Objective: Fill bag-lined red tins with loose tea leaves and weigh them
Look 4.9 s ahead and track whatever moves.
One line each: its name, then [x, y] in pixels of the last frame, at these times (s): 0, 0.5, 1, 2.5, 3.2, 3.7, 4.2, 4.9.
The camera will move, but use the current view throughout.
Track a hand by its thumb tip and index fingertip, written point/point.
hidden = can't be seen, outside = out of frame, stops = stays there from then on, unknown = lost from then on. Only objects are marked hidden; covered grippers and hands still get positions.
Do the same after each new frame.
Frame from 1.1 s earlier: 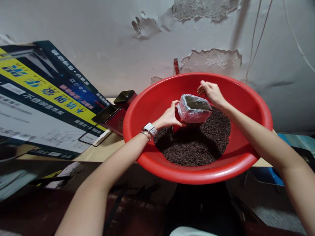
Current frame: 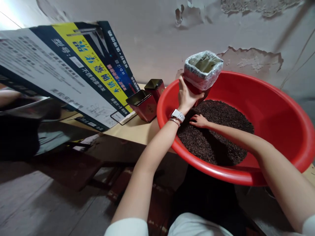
bag-lined red tin: [201, 77] [205, 83] [211, 92] [210, 96] [219, 105] [220, 105] [215, 103] [215, 112]
left hand: [203, 94]/[185, 71] [206, 101]/[191, 76] [209, 106]/[196, 83] [207, 109]/[197, 86] [214, 116]/[207, 93] [213, 116]/[207, 92] [208, 114]/[203, 91] [208, 123]/[207, 97]
right hand: [189, 123]/[190, 120] [198, 138]/[198, 133] [223, 115]/[224, 110] [205, 141]/[205, 138] [237, 84]/[237, 85] [224, 82]/[227, 84] [212, 136]/[218, 133] unknown

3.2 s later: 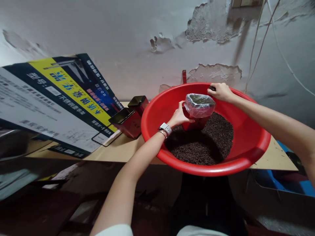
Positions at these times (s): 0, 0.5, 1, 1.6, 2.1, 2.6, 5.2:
left hand: [194, 121]/[186, 102] [194, 121]/[185, 102] [190, 121]/[182, 101] [192, 129]/[187, 105] unknown
right hand: [208, 92]/[209, 92] [196, 92]/[200, 93] [198, 139]/[203, 136] unknown

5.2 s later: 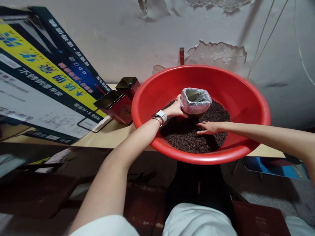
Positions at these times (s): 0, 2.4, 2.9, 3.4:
right hand: [195, 133]/[195, 125] [185, 148]/[191, 129] [188, 142]/[183, 131] [187, 93]/[190, 89]

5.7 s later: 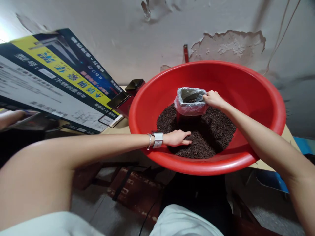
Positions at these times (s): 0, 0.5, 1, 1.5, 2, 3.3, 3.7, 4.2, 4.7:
left hand: [191, 142]/[190, 137] [196, 93]/[194, 87] [198, 140]/[196, 130] [202, 155]/[200, 144] [201, 104]/[201, 101] [210, 153]/[211, 143] [208, 151]/[211, 142] stops

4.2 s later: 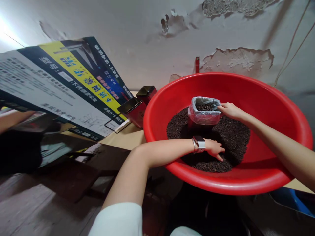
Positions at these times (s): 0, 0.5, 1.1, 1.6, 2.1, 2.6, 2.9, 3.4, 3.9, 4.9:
left hand: [223, 163]/[224, 154] [223, 163]/[224, 153] [221, 161]/[224, 154] [222, 162]/[224, 153] [219, 159]/[222, 153] [217, 159]/[220, 153] [218, 158]/[218, 153] [217, 157]/[218, 155] [221, 157]/[222, 153] unknown

